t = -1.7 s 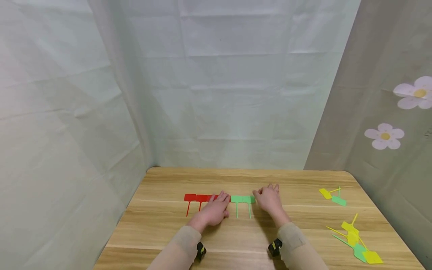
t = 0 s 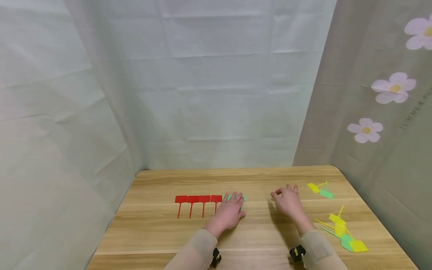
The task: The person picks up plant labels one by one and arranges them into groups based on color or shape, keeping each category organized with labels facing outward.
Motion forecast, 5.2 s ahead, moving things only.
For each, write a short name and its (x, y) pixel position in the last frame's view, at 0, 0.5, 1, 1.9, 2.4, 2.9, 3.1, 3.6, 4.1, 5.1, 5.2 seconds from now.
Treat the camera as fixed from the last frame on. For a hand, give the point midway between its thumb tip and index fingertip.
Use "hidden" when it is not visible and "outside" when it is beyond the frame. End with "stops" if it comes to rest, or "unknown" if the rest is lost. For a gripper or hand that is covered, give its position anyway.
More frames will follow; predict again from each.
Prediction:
green plant label: (346, 241) (346, 241) (346, 241) (343, 237) (342, 236) (339, 229) (335, 221) (314, 206) (290, 197) (256, 196) (255, 196)
right hand: (266, 195) (266, 197) (285, 205) (336, 243) (336, 241) (334, 233) (330, 224) (312, 209) (284, 198) (251, 192) (250, 193)

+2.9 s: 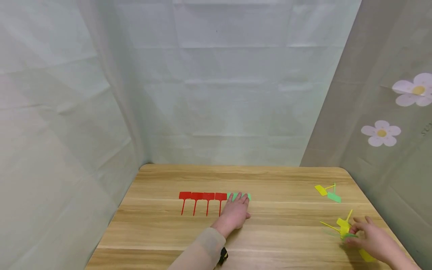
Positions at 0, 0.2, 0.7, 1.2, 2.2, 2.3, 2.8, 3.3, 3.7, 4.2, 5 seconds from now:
green plant label: (348, 236) (344, 227) (323, 211) (299, 201) (261, 197) (261, 197) (258, 198) stops
right hand: (341, 239) (338, 230) (320, 213) (292, 201) (257, 192) stops

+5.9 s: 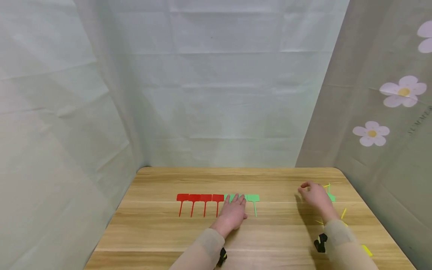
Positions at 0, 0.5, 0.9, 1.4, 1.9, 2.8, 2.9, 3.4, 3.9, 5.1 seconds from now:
green plant label: (331, 197) (328, 195) (328, 195) (328, 193) (327, 193) (328, 194) (329, 194) (332, 189) (320, 179) (268, 200)
right hand: (294, 188) (326, 196) (327, 200) (324, 199) (325, 199) (326, 200) (326, 200) (327, 196) (318, 180) (262, 197)

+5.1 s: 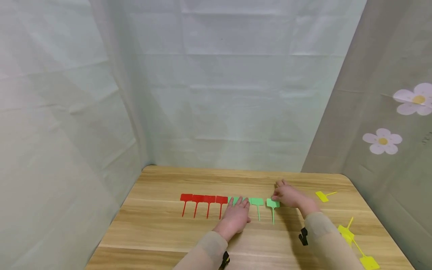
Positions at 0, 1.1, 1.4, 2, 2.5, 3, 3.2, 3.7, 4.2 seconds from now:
right hand: (266, 201) (262, 198) (262, 197) (264, 196) (276, 196) (325, 215) (337, 223) (338, 237) (336, 242)

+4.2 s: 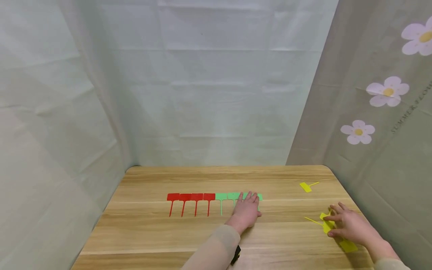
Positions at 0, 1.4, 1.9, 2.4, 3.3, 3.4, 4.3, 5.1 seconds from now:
yellow plant label: (327, 227) (326, 227) (324, 226) (324, 222) (293, 207) (288, 206) (279, 203) (270, 199)
right hand: (320, 230) (318, 227) (318, 228) (309, 227) (288, 208) (284, 207) (275, 202) (268, 199)

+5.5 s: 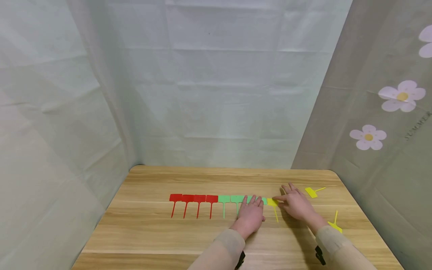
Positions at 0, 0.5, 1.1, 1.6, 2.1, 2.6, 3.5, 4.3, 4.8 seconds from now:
yellow plant label: (312, 193) (312, 193) (311, 192) (310, 192) (310, 193) (311, 192) (287, 202) stops
right hand: (270, 202) (281, 194) (306, 192) (306, 192) (313, 195) (314, 195) (285, 211) stops

